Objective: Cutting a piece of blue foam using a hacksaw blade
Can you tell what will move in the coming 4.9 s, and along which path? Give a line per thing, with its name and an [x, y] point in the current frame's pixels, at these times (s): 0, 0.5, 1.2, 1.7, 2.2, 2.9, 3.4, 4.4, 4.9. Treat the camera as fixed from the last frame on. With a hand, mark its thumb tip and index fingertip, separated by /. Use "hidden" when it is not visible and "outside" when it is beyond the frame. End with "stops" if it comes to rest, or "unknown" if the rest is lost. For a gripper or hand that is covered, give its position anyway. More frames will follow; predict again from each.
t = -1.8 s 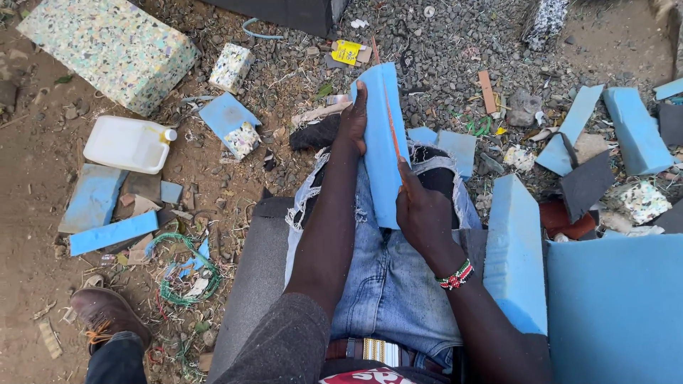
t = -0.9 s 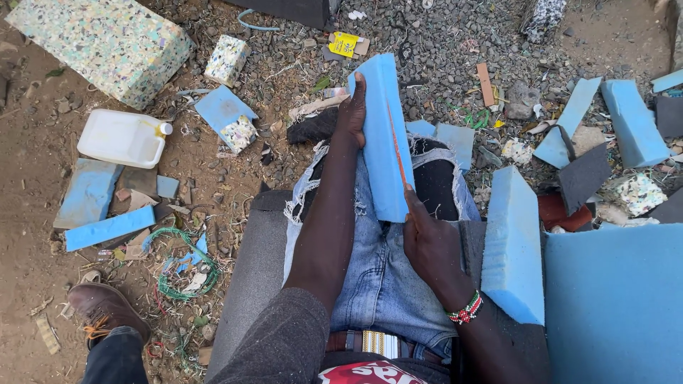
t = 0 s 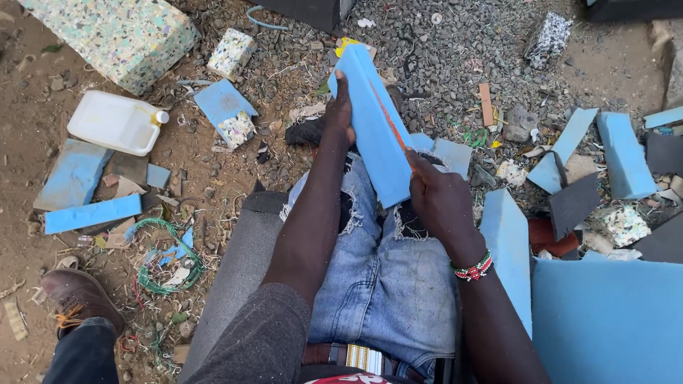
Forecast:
blue foam block: [374, 124] [375, 126] [377, 128] [377, 127] [378, 128] [378, 128] [379, 127] [363, 128] [385, 152]
orange hacksaw blade: [388, 117] [395, 140] [397, 156] [403, 166] [410, 186] [423, 215] [429, 237] [462, 265] [401, 95]
left hand: [340, 73]/[358, 89] [343, 73]/[357, 92] [340, 75]/[354, 91] [340, 75]/[354, 91] [341, 75]/[356, 93] [343, 75]/[355, 95] [345, 75]/[356, 92] [319, 80]/[353, 79] [355, 87]/[376, 100]
right hand: [419, 178]/[408, 150] [422, 201]/[413, 171] [424, 221]/[418, 191] [431, 237]/[425, 204] [434, 257]/[429, 222] [445, 285]/[440, 251] [452, 312]/[447, 273] outside/[502, 376] [416, 184]/[414, 152]

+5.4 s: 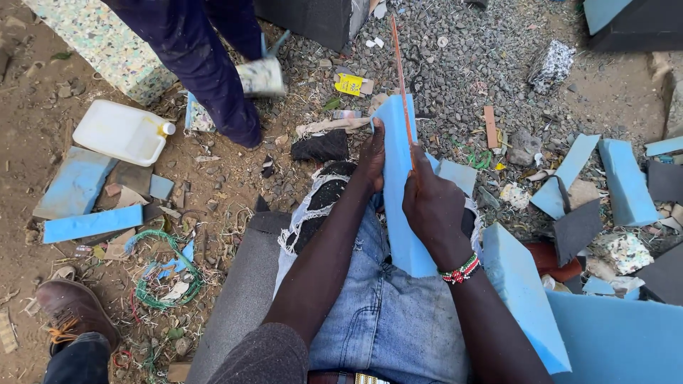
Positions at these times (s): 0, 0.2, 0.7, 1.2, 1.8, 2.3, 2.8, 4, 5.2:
blue foam block: [403, 186] [402, 185] [402, 186] [400, 185] [397, 184] [394, 182] [394, 182] [411, 154] [404, 151]
orange hacksaw blade: [404, 96] [402, 89] [401, 96] [402, 115] [405, 137] [407, 159] [410, 174] [430, 176] [427, 194]
left hand: [379, 116]/[397, 135] [380, 114]/[397, 135] [381, 114]/[394, 134] [381, 116]/[392, 136] [378, 117]/[390, 138] [374, 119]/[385, 141] [373, 119]/[379, 140] [396, 130]/[407, 142] [393, 126]/[396, 144]
right hand: [414, 174]/[409, 143] [412, 164]/[408, 134] [417, 172]/[410, 146] [421, 192]/[413, 167] [425, 216]/[417, 188] [427, 236]/[418, 207] [431, 254]/[424, 225] [437, 257]/[435, 229] [442, 261]/[436, 233]

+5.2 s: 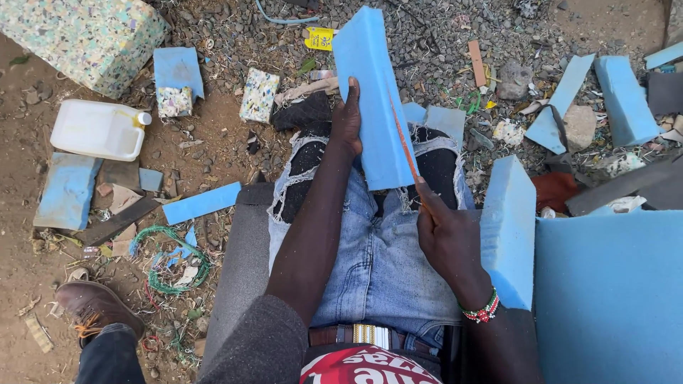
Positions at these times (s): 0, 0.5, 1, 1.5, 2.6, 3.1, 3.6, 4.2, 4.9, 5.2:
blue foam block: [376, 100] [372, 97] [369, 96] [366, 95] [371, 92] [388, 121] [369, 125] [371, 134] [369, 135] [367, 141]
orange hacksaw blade: [402, 141] [405, 162] [414, 181] [419, 196] [491, 165] [361, 87] [372, 68] [381, 20] outside [364, 17]
left hand: [359, 73]/[368, 94] [350, 72]/[348, 93] [344, 78]/[360, 86] [337, 78]/[355, 86] [333, 75]/[370, 70] [322, 55]/[359, 48] [339, 48]/[347, 34] [332, 44]/[351, 48] [330, 43]/[351, 48] [329, 50]/[346, 50]
right hand: [425, 207]/[415, 179] [430, 231]/[419, 202] [437, 253]/[435, 219] [448, 277]/[443, 243] [471, 287]/[480, 272] [384, 181]/[377, 180] [390, 172]/[385, 167] [388, 121]/[392, 84] [385, 101]/[377, 62] [386, 120]/[379, 83]

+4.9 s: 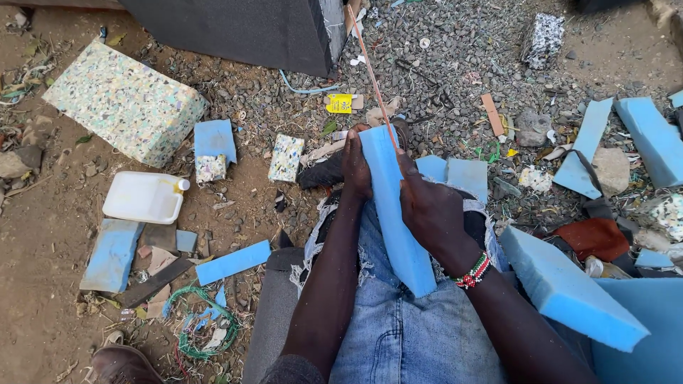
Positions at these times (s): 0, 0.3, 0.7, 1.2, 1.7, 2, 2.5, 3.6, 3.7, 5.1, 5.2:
blue foam block: [393, 209] [391, 210] [391, 207] [392, 205] [397, 203] [397, 205] [393, 204] [394, 200] [394, 202] [395, 188] [404, 179]
orange hacksaw blade: [377, 90] [381, 111] [383, 126] [392, 158] [412, 169] [401, 137] [388, 129] [401, 164] [401, 168] [422, 202] [430, 200]
left hand: [352, 130]/[371, 131] [350, 131]/[365, 129] [344, 134]/[346, 130] [340, 134]/[354, 131] [365, 137]/[378, 132] [364, 138]/[381, 137] [358, 140]/[373, 139] [364, 148]/[380, 152] [364, 148]/[380, 154] [354, 146]/[375, 155] [380, 150]/[395, 161]
right hand: [406, 182]/[396, 149] [409, 198]/[399, 167] [416, 215]/[405, 184] [427, 246]/[415, 218] [434, 253]/[426, 223] [427, 227]/[418, 197] [417, 219]/[408, 189] [428, 236]/[417, 210] [428, 242]/[417, 214] [444, 277]/[437, 247] [450, 264]/[443, 237]

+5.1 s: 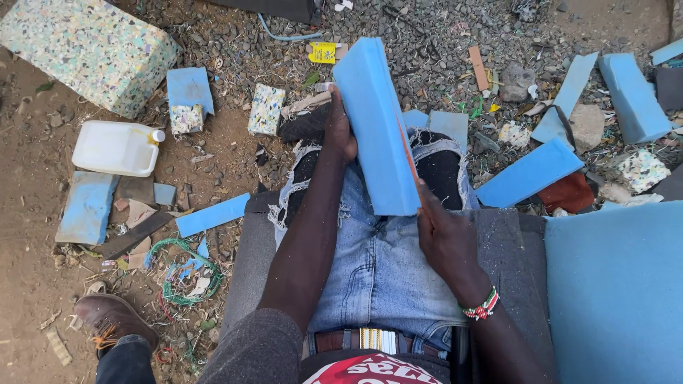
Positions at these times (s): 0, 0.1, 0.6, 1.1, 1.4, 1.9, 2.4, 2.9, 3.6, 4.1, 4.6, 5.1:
blue foam block: [378, 126] [387, 116] [389, 113] [378, 109] [376, 110] [371, 110] [372, 102] [396, 81] [389, 82] [377, 82] [354, 85] [399, 139]
orange hacksaw blade: [403, 137] [412, 134] [413, 119] [402, 118] [401, 133] [400, 146] [409, 145] [425, 120] [414, 125] [410, 149] [401, 160] [476, 95]
left hand: [336, 77]/[358, 91] [363, 82]/[379, 99] [380, 88]/[388, 109] [356, 90]/[371, 112] [353, 91]/[368, 113] [343, 94]/[359, 113] [350, 87]/[367, 99] [406, 111]/[390, 109] [381, 107]/[361, 117] [372, 108]/[371, 115] [351, 108]/[356, 110] [386, 144]/[423, 141]
right hand: [422, 212]/[417, 182] [428, 198]/[422, 171] [428, 176]/[420, 148] [422, 186]/[413, 158] [421, 198]/[412, 171] [424, 214]/[415, 186] [427, 219]/[425, 188] [433, 178]/[430, 149] [421, 195]/[416, 167] [421, 221]/[416, 191] [418, 245]/[420, 212] [457, 224]/[451, 205]

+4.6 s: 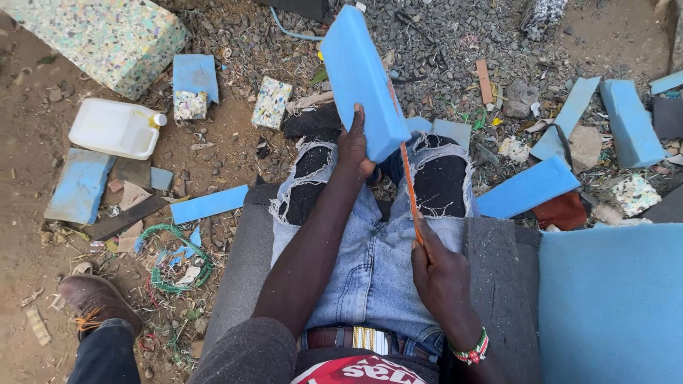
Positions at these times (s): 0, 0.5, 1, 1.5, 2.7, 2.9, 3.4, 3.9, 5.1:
blue foam block: [364, 85] [404, 142] [422, 160] [404, 158] [407, 166] [407, 166] [406, 166] [403, 161] [377, 134]
orange hacksaw blade: [406, 162] [486, 104] [432, 69] [420, 94] [404, 106] [404, 112] [403, 125] [408, 151] [420, 209]
left hand: [359, 107]/[363, 110] [390, 146]/[427, 146] [402, 132]/[393, 99] [380, 121]/[395, 122] [391, 116]/[401, 150] [389, 112]/[401, 146] [382, 115]/[396, 142] [377, 114]/[385, 99] [345, 98]/[358, 122]
right hand: [415, 247]/[419, 215] [457, 228]/[451, 209] [443, 183]/[442, 180] [434, 198]/[434, 187] [439, 181]/[425, 156] [438, 186]/[426, 162] [437, 205]/[425, 177] [439, 235]/[438, 207] [453, 292]/[452, 262]

